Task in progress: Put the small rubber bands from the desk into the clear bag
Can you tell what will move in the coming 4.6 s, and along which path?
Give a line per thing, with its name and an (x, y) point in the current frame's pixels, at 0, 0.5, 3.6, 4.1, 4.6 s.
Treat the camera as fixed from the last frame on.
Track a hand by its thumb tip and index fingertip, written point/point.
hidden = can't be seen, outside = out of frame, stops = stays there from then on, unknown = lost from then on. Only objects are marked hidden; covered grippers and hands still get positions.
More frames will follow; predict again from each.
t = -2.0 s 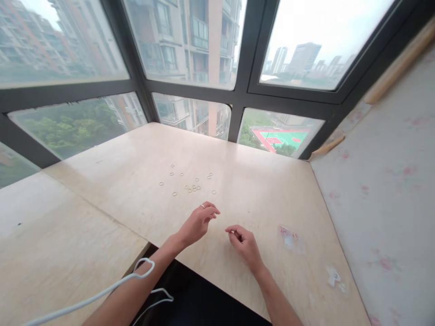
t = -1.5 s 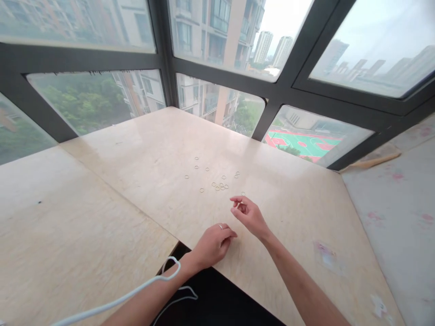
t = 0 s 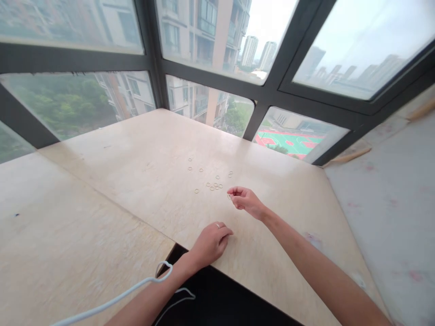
small yellow rubber band: (228, 194) (335, 228) hidden hidden hidden
small yellow rubber band: (190, 168) (190, 168) (230, 170) (308, 202) (342, 241)
left hand: (226, 235)/(234, 237) (232, 235)/(234, 235) (227, 173)/(230, 172) (307, 203)/(307, 205) (341, 241)/(343, 243)
right hand: (231, 199)/(229, 194) (339, 239)/(334, 229) unknown

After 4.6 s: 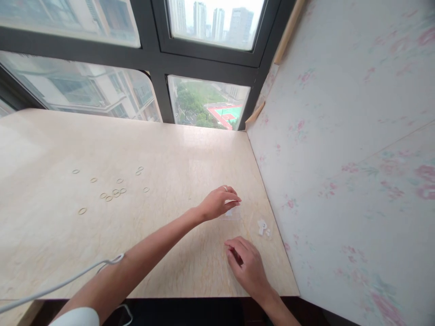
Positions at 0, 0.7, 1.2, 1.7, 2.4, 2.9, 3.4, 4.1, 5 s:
small yellow rubber band: (118, 194) (118, 194) (118, 194) (118, 194) (118, 194) (115, 201) (119, 210) (222, 212) hidden
left hand: (238, 204)/(241, 204) (228, 197)/(230, 194) (179, 204)/(175, 208) (145, 240)/(147, 237) (138, 250)/(143, 249) (138, 248)/(145, 248) (137, 248)/(145, 247) (138, 246)/(145, 247) (114, 224)/(122, 222)
right hand: (232, 250)/(225, 247) (233, 250)/(226, 247) (230, 250)/(232, 257) (199, 267)/(207, 277) (117, 206)/(118, 202) (106, 207)/(115, 199) (114, 217)/(114, 218) (217, 216)/(221, 217) (222, 239)/(223, 237)

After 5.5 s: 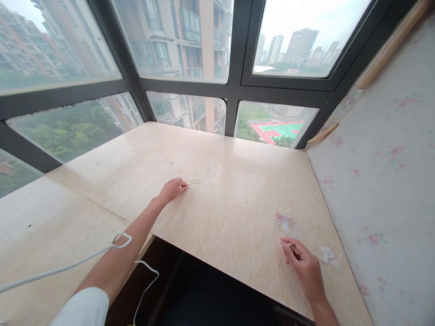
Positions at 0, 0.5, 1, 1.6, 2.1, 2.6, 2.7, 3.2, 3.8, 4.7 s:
small yellow rubber band: (188, 187) (191, 189) (249, 204) (284, 220) hidden hidden hidden hidden hidden hidden
small yellow rubber band: (186, 182) (186, 182) (186, 182) (186, 182) (186, 182) (186, 182) (186, 182) (186, 182) (187, 185) (253, 200)
left hand: (186, 187)/(187, 189) (189, 191)/(189, 192) (250, 205)/(245, 205) (281, 221)/(282, 223) (272, 218)/(275, 217) (234, 245)/(238, 243) (226, 244)/(231, 242) (214, 245)/(219, 246) (214, 248)/(215, 250) (215, 245)/(217, 249)
right hand: (283, 244)/(282, 243) (284, 244)/(282, 242) (286, 242)/(281, 242) (286, 243)/(280, 242) (287, 243)/(281, 242) (284, 242)/(282, 242) (283, 242)/(281, 241) (206, 202)/(206, 204) (190, 187)/(188, 187) (251, 201)/(255, 201)

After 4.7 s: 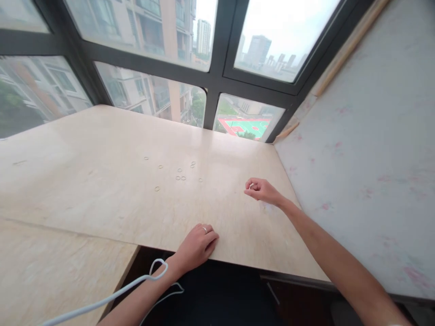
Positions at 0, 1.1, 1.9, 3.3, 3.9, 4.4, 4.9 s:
small yellow rubber band: (157, 188) (157, 188) (155, 191) (266, 204) hidden hidden hidden
left hand: (216, 239)/(217, 243) (195, 207)/(195, 206) (156, 192)/(155, 195) (266, 205)/(267, 208) (224, 204)/(224, 207) (215, 199)/(217, 204) unknown
right hand: (245, 192)/(248, 191) (273, 230)/(270, 232) (276, 234)/(273, 235) (278, 228)/(272, 227) (270, 226)/(266, 229) (178, 171)/(177, 172) (161, 176)/(162, 175)

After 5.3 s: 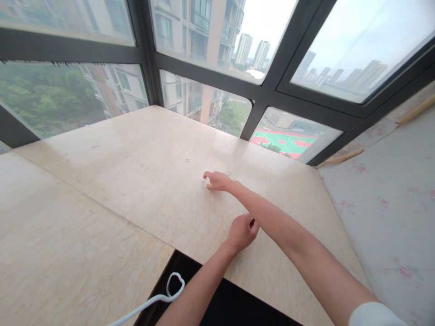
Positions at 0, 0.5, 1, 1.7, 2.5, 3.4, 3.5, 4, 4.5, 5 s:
small yellow rubber band: (205, 179) (208, 190) (250, 207) (329, 245) hidden hidden hidden hidden hidden hidden
small yellow rubber band: (215, 185) (215, 185) (215, 185) (215, 185) (215, 185) (215, 185) (215, 185) (215, 185) (214, 185) (230, 188)
left hand: (255, 223)/(252, 230) (254, 220)/(254, 226) (256, 217)/(256, 225) (259, 215)/(256, 218) (258, 216)/(256, 219) (223, 188)/(222, 186) (216, 187)/(216, 184) (214, 189)/(213, 192) (215, 188)/(213, 190) (232, 190)/(229, 191)
right hand: (208, 186)/(204, 179) (210, 193)/(209, 192) (253, 210)/(253, 211) (339, 249)/(332, 248) (322, 271)/(314, 267) stops

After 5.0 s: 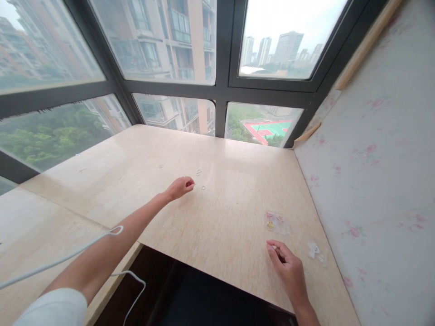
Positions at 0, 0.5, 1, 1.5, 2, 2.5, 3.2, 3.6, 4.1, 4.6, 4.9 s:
small yellow rubber band: (194, 185) (265, 203) (285, 221) hidden hidden hidden hidden hidden hidden hidden hidden
small yellow rubber band: (203, 188) (203, 188) (203, 188) (203, 188) (203, 188) (205, 190) (282, 212) hidden hidden hidden hidden
left hand: (193, 186)/(193, 187) (265, 204)/(261, 206) (281, 222)/(281, 226) (234, 215)/(236, 217) (226, 220)/(228, 224) (225, 217)/(228, 221) (227, 215)/(230, 216) (227, 215)/(230, 216) (216, 207)/(218, 208) (186, 188)/(188, 188) (184, 187)/(184, 190)
right hand: (269, 247)/(267, 247) (272, 245)/(267, 244) (272, 247)/(267, 244) (269, 245)/(265, 244) (215, 198)/(214, 198) (206, 195)/(206, 196) (279, 214)/(281, 215) (293, 227)/(292, 229) (283, 248)/(281, 248) stops

